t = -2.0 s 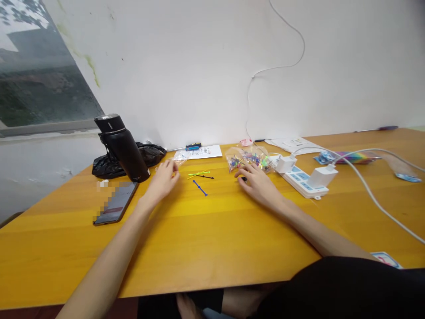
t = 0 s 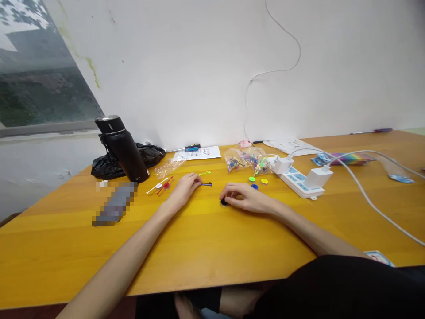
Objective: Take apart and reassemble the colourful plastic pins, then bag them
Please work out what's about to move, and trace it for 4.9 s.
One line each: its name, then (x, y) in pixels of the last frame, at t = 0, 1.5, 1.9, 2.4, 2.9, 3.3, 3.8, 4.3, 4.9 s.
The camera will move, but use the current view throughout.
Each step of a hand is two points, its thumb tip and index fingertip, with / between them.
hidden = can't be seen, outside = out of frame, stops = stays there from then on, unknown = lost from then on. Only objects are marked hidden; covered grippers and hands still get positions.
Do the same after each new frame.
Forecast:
black plastic stick: (205, 183) (220, 184) (219, 176) (215, 187) (216, 188) (216, 188) (215, 187) (206, 176) (205, 174)
black plastic disc: (224, 202) (224, 202) (224, 203) (216, 186) (217, 187) (217, 187) (216, 186) (207, 176) (205, 174)
blue plastic stick: (207, 185) (189, 185) stops
left hand: (201, 182)/(202, 184) (221, 184)/(220, 185) (226, 207)/(227, 201) (222, 193)/(217, 185) (222, 192)/(219, 185) (221, 192)/(219, 187) (220, 189)/(218, 184) (209, 176)/(210, 174) (206, 174)/(207, 174)
right hand: (226, 199)/(221, 201) (224, 186)/(225, 192) (229, 179)/(228, 184) (224, 190)/(224, 195) (226, 190)/(225, 194) (226, 191)/(225, 195) (225, 193)/(228, 199) (223, 199)/(224, 205) (224, 198)/(224, 204)

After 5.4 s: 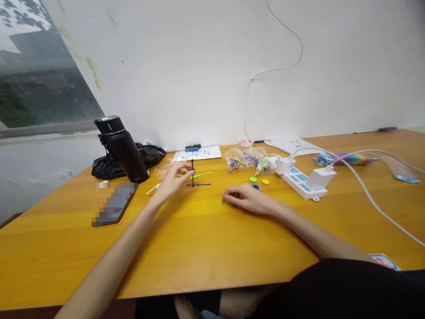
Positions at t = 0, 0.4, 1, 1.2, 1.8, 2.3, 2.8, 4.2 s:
black plastic stick: (193, 173) (177, 178) (177, 178) (171, 185) stops
black plastic disc: (193, 172) hidden hidden hidden (172, 184) stops
blue plastic stick: (199, 185) (199, 185) (199, 185) (199, 185) (194, 186) (191, 186) (211, 197) (220, 200)
blue plastic disc: (256, 187) (256, 187) (245, 191) (241, 192) (228, 196) (213, 194) (207, 191) (207, 190)
left hand: (195, 172)/(195, 171) (176, 181)/(176, 187) (174, 180)/(175, 184) (173, 180)/(175, 180) (207, 190)/(208, 190) (217, 197)/(216, 195) (213, 196)/(212, 192) (213, 194)/(216, 192)
right hand: (224, 198)/(225, 205) (225, 198)/(227, 205) (229, 194)/(229, 198) (244, 179)/(246, 181) (231, 200)/(226, 198) (225, 198)/(222, 198) (226, 194)/(224, 197) (230, 191)/(230, 195)

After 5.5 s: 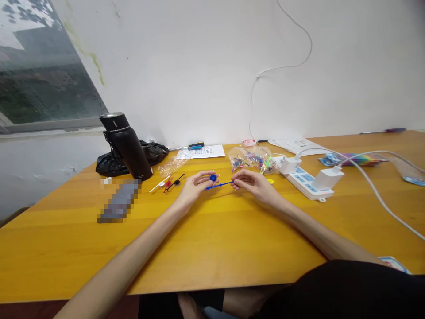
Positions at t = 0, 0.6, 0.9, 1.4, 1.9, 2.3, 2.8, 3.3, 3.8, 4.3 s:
blue plastic stick: (220, 185) (223, 181) (221, 183) (220, 183) (216, 182) (216, 185) (217, 184) (214, 179) (211, 177) (207, 176)
left hand: (216, 181)/(216, 173) (218, 182)/(222, 173) (222, 186)/(223, 176) (222, 186)/(223, 178) (219, 184)/(220, 179) (220, 187)/(222, 183) (221, 186)/(221, 180) (215, 177)/(220, 173) (214, 176)/(214, 172) (209, 176)/(208, 172)
right hand: (234, 181)/(233, 181) (234, 181)/(233, 180) (235, 181)/(232, 181) (234, 181)/(232, 182) (232, 185)/(229, 185) (231, 188)/(229, 188) (231, 188)/(229, 189) (228, 202)/(226, 205) stops

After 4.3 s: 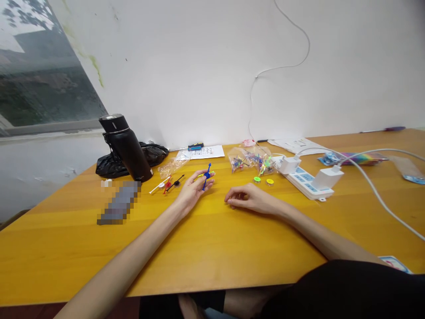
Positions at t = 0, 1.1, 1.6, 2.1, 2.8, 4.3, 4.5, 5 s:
blue plastic stick: (207, 176) (209, 171) (207, 169) (208, 166) (162, 182) (158, 198) stops
blue plastic disc: (207, 175) (209, 172) (206, 170) (208, 167) (161, 183) (160, 197) stops
green plastic disc: (257, 179) (257, 179) (257, 179) (257, 179) (257, 179) (226, 199) (220, 198) (207, 188)
left hand: (208, 176)/(208, 172) (210, 175)/(213, 178) (211, 176)/(214, 177) (211, 175)/(215, 182) (159, 191)/(156, 204) (230, 205)/(226, 200) (226, 199)/(224, 198) (212, 189)/(210, 185)
right hand: (228, 202)/(226, 205) (228, 202)/(226, 205) (228, 201)/(226, 204) (228, 202)/(226, 205) (229, 203)/(226, 206) (231, 201)/(226, 198) (231, 194)/(226, 194) (225, 182)/(219, 181)

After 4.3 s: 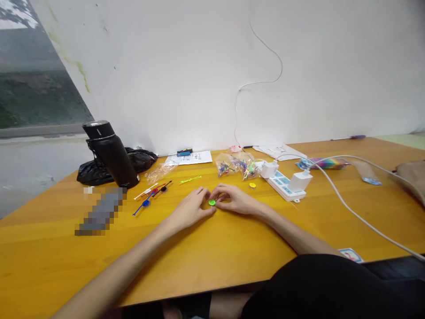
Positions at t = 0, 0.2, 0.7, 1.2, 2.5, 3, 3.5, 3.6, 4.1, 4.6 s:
green plastic stick: (188, 181) (188, 181) (188, 181) (188, 179) (204, 174) (193, 176) (191, 182) stops
green plastic disc: (212, 203) (206, 202) (195, 193) (196, 193) (195, 194) (197, 188) (196, 185) stops
left hand: (215, 209)/(211, 204) (211, 203)/(209, 202) (199, 193)/(197, 190) (199, 194)/(196, 194) (200, 194)/(196, 193) (203, 189)/(198, 186) (200, 187)/(199, 182) stops
right hand: (216, 205)/(211, 202) (216, 198)/(211, 198) (212, 187)/(206, 186) (203, 178)/(198, 178) (212, 174)/(210, 176) (198, 185)/(201, 184) (196, 188)/(196, 185) (197, 188)/(196, 186) (197, 186)/(199, 188) (199, 185)/(201, 185)

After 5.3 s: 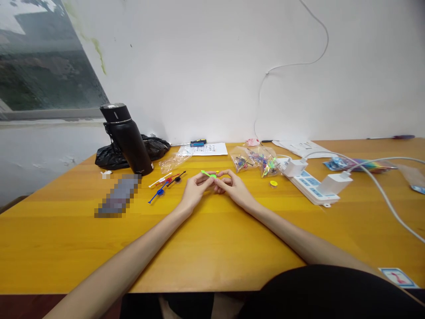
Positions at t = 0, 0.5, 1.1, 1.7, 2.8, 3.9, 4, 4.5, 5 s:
green plastic stick: (210, 175) (208, 173) (202, 170) (188, 178) hidden hidden hidden (179, 185) (179, 185)
green plastic disc: (212, 176) (211, 175) (203, 170) hidden hidden hidden hidden (180, 185) (180, 185)
yellow plastic disc: (274, 183) (274, 183) (274, 183) (274, 183) (274, 183) hidden hidden (226, 187) (218, 191)
left hand: (217, 178)/(217, 174) (214, 174)/(215, 173) (203, 166)/(206, 170) (186, 181)/(186, 183) (184, 181)/(186, 175) (187, 176)/(189, 173) (190, 173)/(194, 170) (217, 194)/(220, 189) (222, 194)/(219, 191)
right hand: (214, 179)/(218, 178) (215, 179)/(218, 184) (210, 190)/(211, 198) (210, 192)/(211, 199) (210, 193)/(211, 200) (258, 176)/(258, 171) (258, 177)/(259, 171) (226, 190)/(222, 185) (222, 186)/(214, 178)

